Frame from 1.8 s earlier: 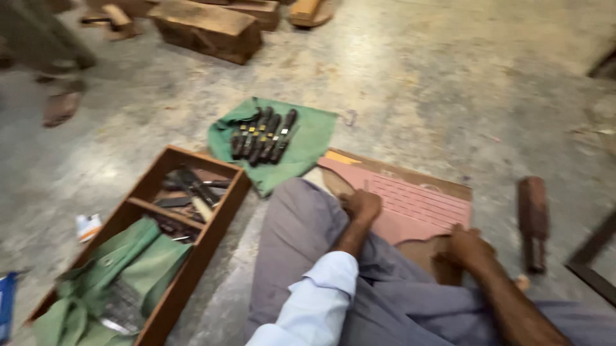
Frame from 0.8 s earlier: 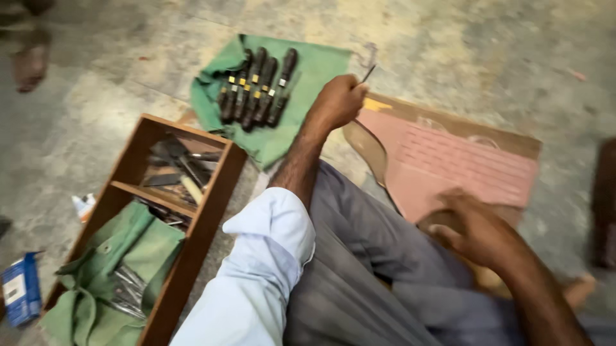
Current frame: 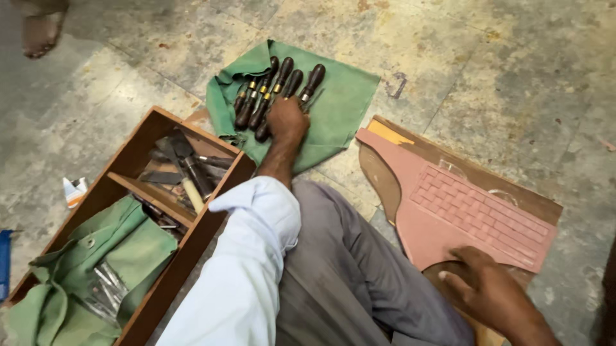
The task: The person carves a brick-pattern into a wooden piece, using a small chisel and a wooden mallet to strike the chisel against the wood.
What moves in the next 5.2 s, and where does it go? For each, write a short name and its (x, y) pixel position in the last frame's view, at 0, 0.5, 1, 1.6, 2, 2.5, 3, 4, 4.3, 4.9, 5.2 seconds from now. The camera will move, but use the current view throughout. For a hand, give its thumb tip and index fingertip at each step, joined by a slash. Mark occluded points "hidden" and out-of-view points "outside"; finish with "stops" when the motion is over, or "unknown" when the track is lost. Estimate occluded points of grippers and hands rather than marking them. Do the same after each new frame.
small red-handled chisel: hidden hidden (461, 159) (473, 207) (419, 188) (472, 153) (487, 180) (546, 227) (548, 228) (551, 230) (558, 236)
dark wooden mallet: (611, 284) (611, 284) (611, 284) (611, 284) (611, 284) (611, 284) outside outside outside outside outside
left hand: (301, 111)/(298, 106) (297, 114)/(291, 110) (452, 162)/(463, 160) (466, 183)/(477, 192) (419, 191)/(414, 191) (473, 159)/(479, 159) (493, 184)/(490, 169) (543, 240)/(552, 234) (544, 242)/(554, 234) (545, 242)/(559, 235) (551, 246)/(562, 238)
right hand: (442, 275)/(456, 254) (437, 273)/(447, 251) (543, 277)/(551, 248) (498, 290)/(495, 301) (515, 298)/(513, 284) outside outside outside outside outside outside

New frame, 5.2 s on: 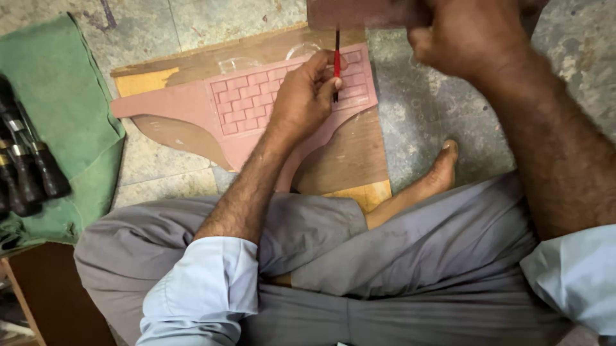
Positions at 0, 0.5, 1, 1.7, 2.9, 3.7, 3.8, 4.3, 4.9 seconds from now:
dark wooden mallet: (409, 10) outside outside outside outside outside outside outside outside
right hand: (418, 27)/(425, 19) (415, 26)/outside (412, 23)/outside (418, 28)/outside (397, 25)/outside (394, 27)/outside (398, 30)/outside (396, 28)/outside (410, 26)/outside

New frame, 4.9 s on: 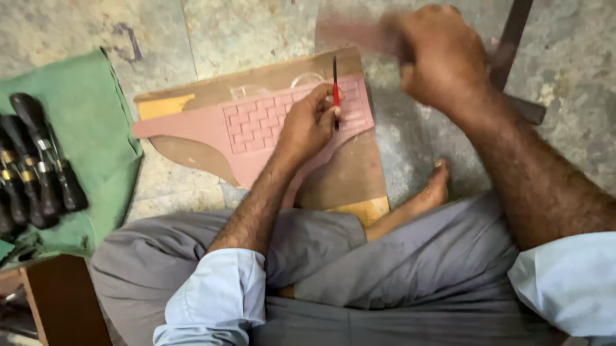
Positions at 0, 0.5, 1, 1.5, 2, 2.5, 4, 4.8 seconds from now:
small red-handled chisel: (336, 94) (335, 97) (322, 90) (328, 92) (335, 95) (334, 94) outside outside
dark wooden mallet: (397, 40) (400, 51) (401, 41) (402, 42) (393, 33) (389, 42) (422, 68) (422, 68)
left hand: (337, 110)/(341, 98) (339, 111)/(341, 102) (328, 105)/(330, 93) (333, 109)/(335, 96) (336, 110)/(338, 96) (336, 110)/(338, 94) (19, 328)/(4, 305) outside/(12, 332)
right hand: (402, 61)/(390, 19) (404, 70)/(384, 26) (402, 64)/(391, 12) (397, 66)/(387, 15) (390, 58)/(380, 7) (395, 68)/(378, 15) (328, 128)/(328, 122) (312, 173)/(327, 163)

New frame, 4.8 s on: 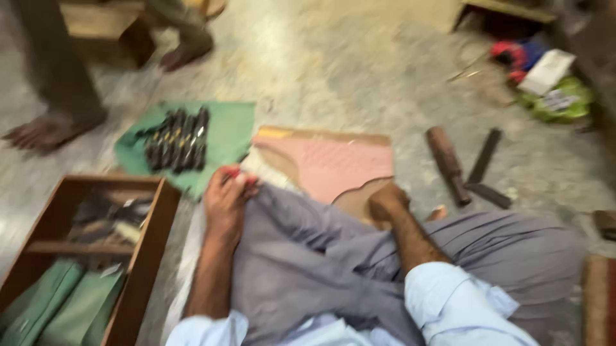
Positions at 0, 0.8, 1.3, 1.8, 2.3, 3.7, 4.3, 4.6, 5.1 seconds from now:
small red-handled chisel: (236, 176) (283, 150) (301, 139) (284, 139) (340, 125) (283, 116) (283, 129) stops
dark wooden mallet: (448, 163) (448, 163) (448, 163) (448, 163) (466, 168) (460, 174) (463, 175) (476, 155) (505, 155)
left hand: (240, 178)/(237, 170) (294, 136)/(293, 137) (297, 144)/(297, 142) (286, 129)/(290, 134) (335, 117)/(341, 119) (282, 110)/(289, 113) (281, 123)/(287, 125) stops
right hand: (369, 199)/(380, 199) (365, 211)/(380, 201) (370, 210)/(387, 197) (422, 161)/(440, 142) (453, 173)/(473, 175) (449, 180)/(469, 178) (450, 180)/(468, 179) (462, 161)/(479, 164) (467, 128)/(480, 127)

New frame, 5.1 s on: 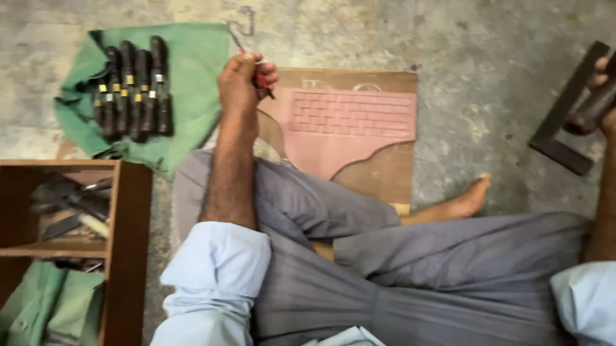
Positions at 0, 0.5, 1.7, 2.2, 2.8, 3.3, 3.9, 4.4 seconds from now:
small red-handled chisel: (254, 67) (311, 71) (378, 63) (382, 65) (378, 64) (379, 65) (377, 70) (379, 74)
dark wooden mallet: (602, 101) outside (474, 43) (459, 45) (466, 40) (468, 42) (454, 44) (458, 43)
left hand: (250, 56)/(258, 58) (307, 58)/(313, 57) (380, 81)/(386, 66) (381, 82)/(388, 69) (379, 81)/(385, 68) (380, 83)/(385, 71) (377, 86)/(382, 77) (380, 90)/(384, 79)
right hand: (556, 58)/(578, 54) (580, 67)/(615, 41) (458, 64)/(472, 23) (451, 60)/(464, 24) (448, 56)/(464, 19) (448, 59)/(469, 17) (446, 63)/(463, 21) (450, 63)/(463, 17)

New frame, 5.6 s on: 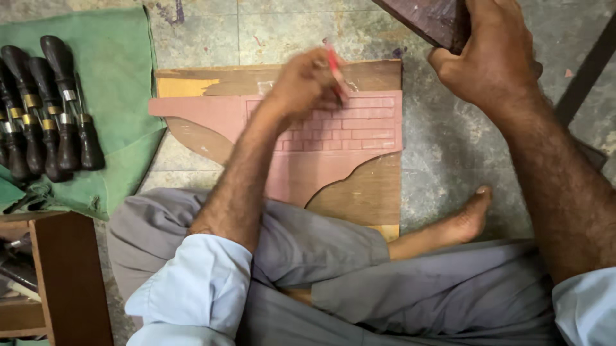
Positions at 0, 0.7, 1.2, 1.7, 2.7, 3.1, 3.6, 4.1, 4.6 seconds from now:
small red-handled chisel: (335, 67) (344, 59) (346, 63) (344, 64) (319, 43) (343, 63) (348, 67) stops
dark wooden mallet: (452, 23) (456, 24) (453, 22) (450, 20) (451, 22) (459, 22) (459, 23) (463, 22) (467, 21)
left hand: (333, 71)/(338, 61) (347, 75)/(355, 62) (347, 80)/(356, 69) (348, 79)/(354, 70) (332, 68)/(336, 57) (349, 80)/(352, 68) (352, 86)/(357, 73) stops
right hand: (439, 52)/(456, 0) (436, 46)/(456, 2) (439, 44)/(452, 11) (441, 45)/(451, 5) (448, 50)/(459, 22) (445, 48)/(460, 32) (445, 43)/(460, 37) (439, 34)/(456, 39) (445, 34)/(459, 29)

